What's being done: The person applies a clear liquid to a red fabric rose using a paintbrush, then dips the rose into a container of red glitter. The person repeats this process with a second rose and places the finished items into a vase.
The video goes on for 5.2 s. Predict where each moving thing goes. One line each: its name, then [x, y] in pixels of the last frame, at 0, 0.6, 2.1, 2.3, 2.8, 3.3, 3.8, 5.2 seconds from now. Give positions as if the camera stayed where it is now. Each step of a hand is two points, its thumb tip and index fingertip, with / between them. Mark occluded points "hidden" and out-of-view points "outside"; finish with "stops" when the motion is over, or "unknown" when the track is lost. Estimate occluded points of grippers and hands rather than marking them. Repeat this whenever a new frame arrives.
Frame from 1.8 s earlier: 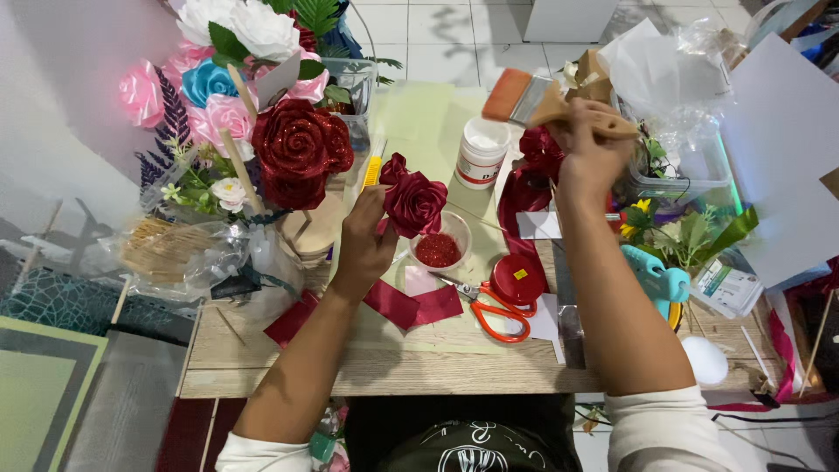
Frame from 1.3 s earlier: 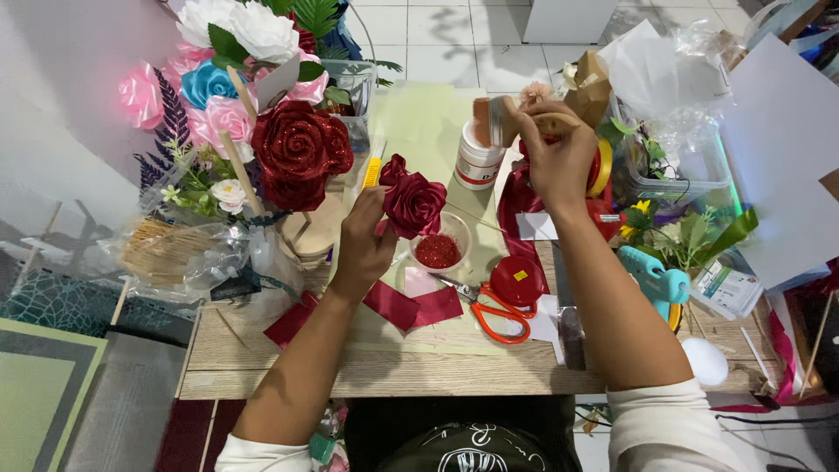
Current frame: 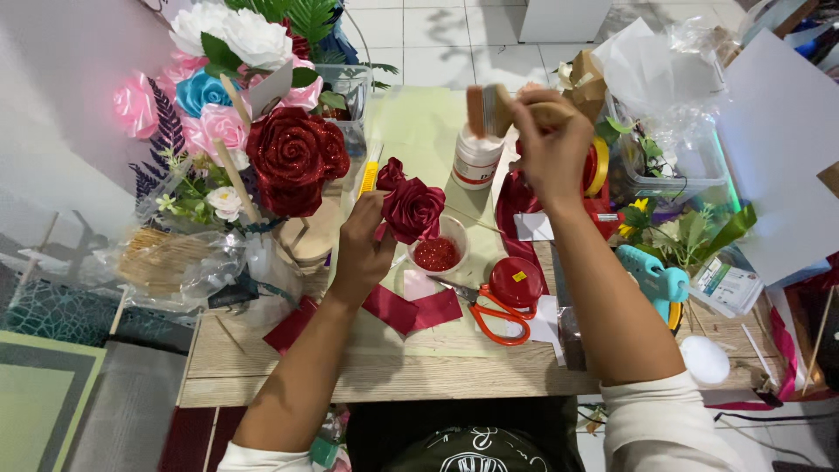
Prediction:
wooden-handled paintbrush: [518, 111] [552, 92] [545, 195] [524, 241] [522, 232] [555, 224] [532, 234] [514, 247]
red satin rose on a stick: [414, 210] [413, 208] [434, 220] [427, 220] [419, 222] [431, 222] [433, 217] [417, 224]
left hand: [394, 216]/[404, 204] [396, 216]/[405, 204] [416, 223]/[429, 221] [410, 216]/[424, 212] [414, 222]/[429, 221] [414, 221]/[430, 221] [416, 222]/[434, 223] [414, 221]/[423, 236]
right hand: [505, 95]/[512, 131] [583, 88]/[585, 96] [568, 226]/[573, 215] [554, 242]/[555, 242] [556, 238]/[555, 239] [581, 237]/[586, 236] [549, 234]/[556, 249] [542, 247]/[538, 252]

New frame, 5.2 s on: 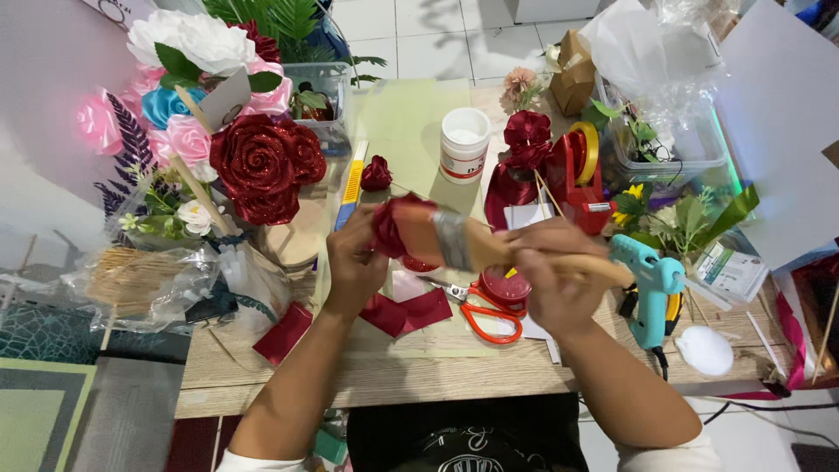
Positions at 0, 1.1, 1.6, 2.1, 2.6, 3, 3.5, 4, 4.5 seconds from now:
wooden-handled paintbrush: [492, 248] [533, 214] [515, 252] [488, 255] [537, 219] [538, 213] [514, 226] [519, 229] [526, 204]
red satin rose on a stick: [396, 227] [401, 224] [411, 215] [426, 214] [400, 220] [396, 227] [412, 227] [414, 235] [420, 226]
left hand: [393, 224]/[402, 238] [388, 223]/[403, 224] [391, 221]/[402, 219] [400, 225]/[412, 221] [383, 225]/[398, 226] [377, 225]/[404, 220] [401, 235]/[405, 242] [408, 236]/[407, 244] [406, 230]/[406, 241]
right hand: [520, 248]/[517, 252] [591, 219]/[583, 220] [544, 240]/[543, 249] [505, 263]/[506, 262] [591, 218]/[583, 222] [579, 216]/[573, 220] [535, 217]/[533, 224] [551, 214]/[550, 216] [557, 216]/[558, 216]

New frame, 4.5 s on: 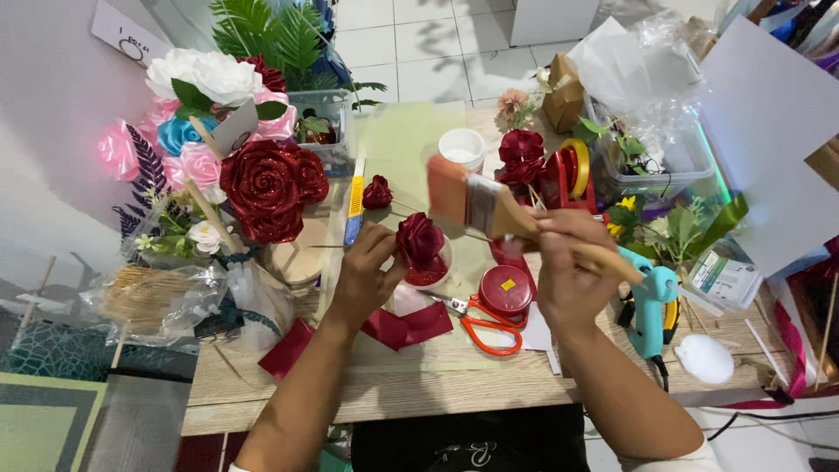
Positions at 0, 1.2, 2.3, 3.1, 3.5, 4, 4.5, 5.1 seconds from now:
wooden-handled paintbrush: [516, 218] [517, 249] [488, 247] [533, 233] [503, 254] [532, 235] [544, 199] [461, 149]
red satin rose on a stick: [419, 241] [410, 242] [420, 261] [402, 242] [403, 243] [405, 241] [401, 235] [386, 214]
left hand: [406, 246]/[406, 256] [402, 245]/[409, 252] [415, 254]/[415, 264] [390, 248]/[401, 251] [394, 251]/[402, 252] [395, 248]/[404, 252] [386, 243]/[390, 248] [370, 228]/[375, 237]
right hand: [546, 228]/[547, 228] [529, 232]/[526, 241] [505, 252]/[507, 250] [555, 227]/[545, 231] [515, 239]/[514, 251] [581, 229]/[567, 232] [557, 204]/[558, 206] [459, 179]/[449, 162]

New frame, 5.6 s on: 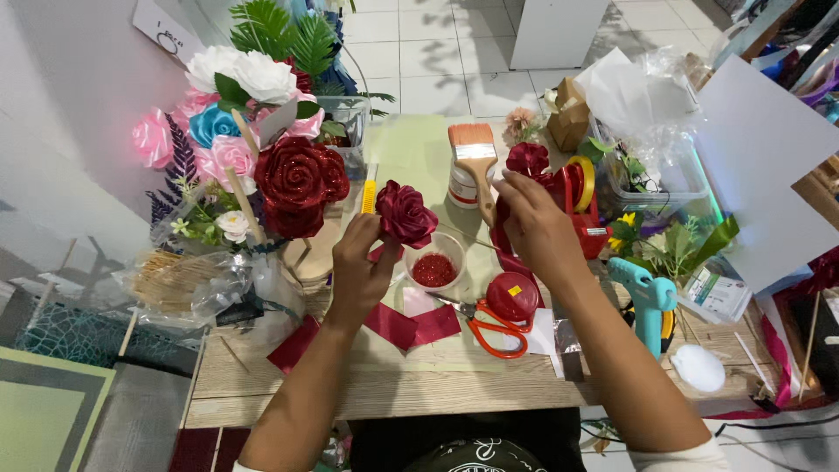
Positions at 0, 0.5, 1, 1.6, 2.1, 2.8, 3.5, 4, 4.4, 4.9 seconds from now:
red satin rose on a stick: [408, 216] [441, 291] [468, 322] [437, 255] [439, 254] [453, 239] [445, 253] stops
clear cup of red glitter: [434, 264] [434, 264] [434, 264] [435, 259] [440, 252] [442, 244] [448, 250] stops
left hand: [399, 229]/[400, 241] [441, 276]/[437, 277] [467, 293]/[476, 294] [439, 295]/[425, 230] [449, 288]/[435, 227] [451, 276]/[428, 217] [448, 286]/[433, 221] stops
right hand: [517, 215]/[495, 185] [468, 254]/[472, 286] [472, 260]/[467, 268] [471, 243]/[463, 242] [461, 254]/[452, 254] [512, 215]/[499, 217] [480, 242]/[470, 237] [473, 243]/[470, 240] [478, 245]/[478, 244] [474, 252]/[473, 251]

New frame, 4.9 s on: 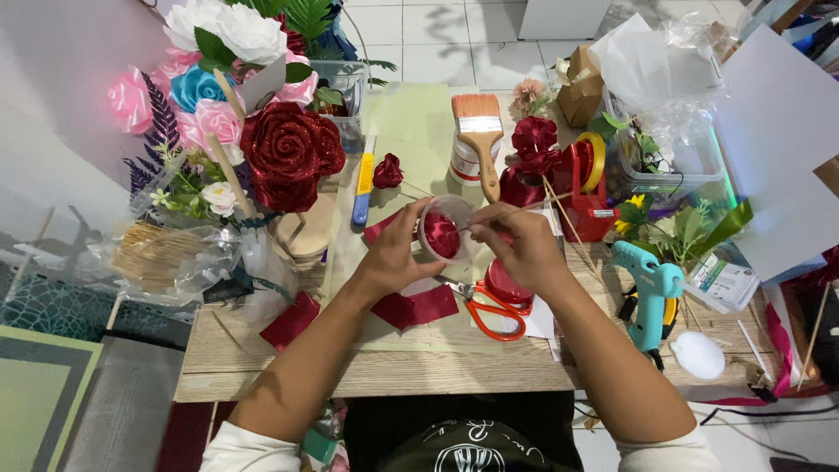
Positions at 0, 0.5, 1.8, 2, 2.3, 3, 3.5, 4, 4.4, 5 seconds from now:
red satin rose on a stick: [442, 233] [445, 222] [451, 224] [449, 231] [456, 209] [495, 202] [457, 238] [459, 238] [452, 228] [439, 209]
clear cup of red glitter: [447, 229] [444, 225] [445, 228] [445, 227] [438, 225] [450, 232] [457, 238] [457, 237] [451, 231] [436, 214]
left hand: [445, 265]/[434, 201] [441, 260]/[430, 196] [444, 263]/[432, 199] [443, 262]/[430, 199] [442, 258]/[426, 196] [453, 271]/[433, 199] [456, 273]/[445, 205] [452, 269]/[444, 204] [449, 266]/[441, 199] [443, 248]/[413, 186]
right hand: [473, 229]/[472, 228] [494, 211]/[488, 204] [492, 217]/[485, 218] [486, 225]/[482, 229] [518, 193]/[509, 191] [548, 189]/[538, 185] [523, 203]/[519, 198] [524, 196]/[515, 193] [482, 239]/[473, 238] [492, 221]/[478, 217]

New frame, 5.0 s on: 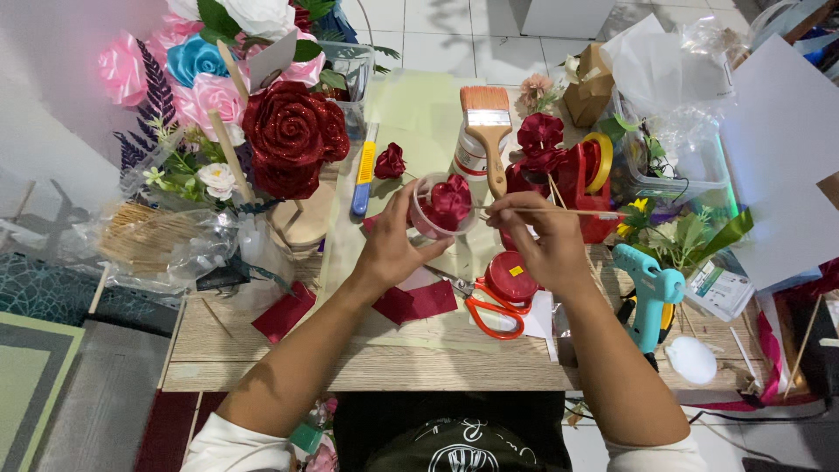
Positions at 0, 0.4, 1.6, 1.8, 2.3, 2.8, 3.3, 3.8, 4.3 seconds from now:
red satin rose on a stick: [448, 202] [449, 212] [429, 195] [432, 195] [447, 188] [467, 208] [459, 210] [444, 214] [443, 223]
clear cup of red glitter: [442, 207] [441, 208] [430, 198] [430, 199] [434, 200] [446, 220] [442, 222] [442, 235] [442, 235]
left hand: [447, 242]/[420, 177] [448, 243]/[420, 179] [437, 234]/[404, 169] [440, 239]/[409, 172] [445, 241]/[416, 174] [454, 260]/[433, 184] [449, 261]/[433, 190] [448, 272]/[436, 179] [439, 240]/[450, 204]
right hand: [502, 217]/[488, 213] [502, 220]/[489, 216] [494, 237]/[480, 219] [500, 234]/[486, 217] [502, 224]/[491, 215] [511, 218]/[503, 208] [516, 217]/[508, 207] [507, 227]/[497, 221] [502, 225]/[495, 227]

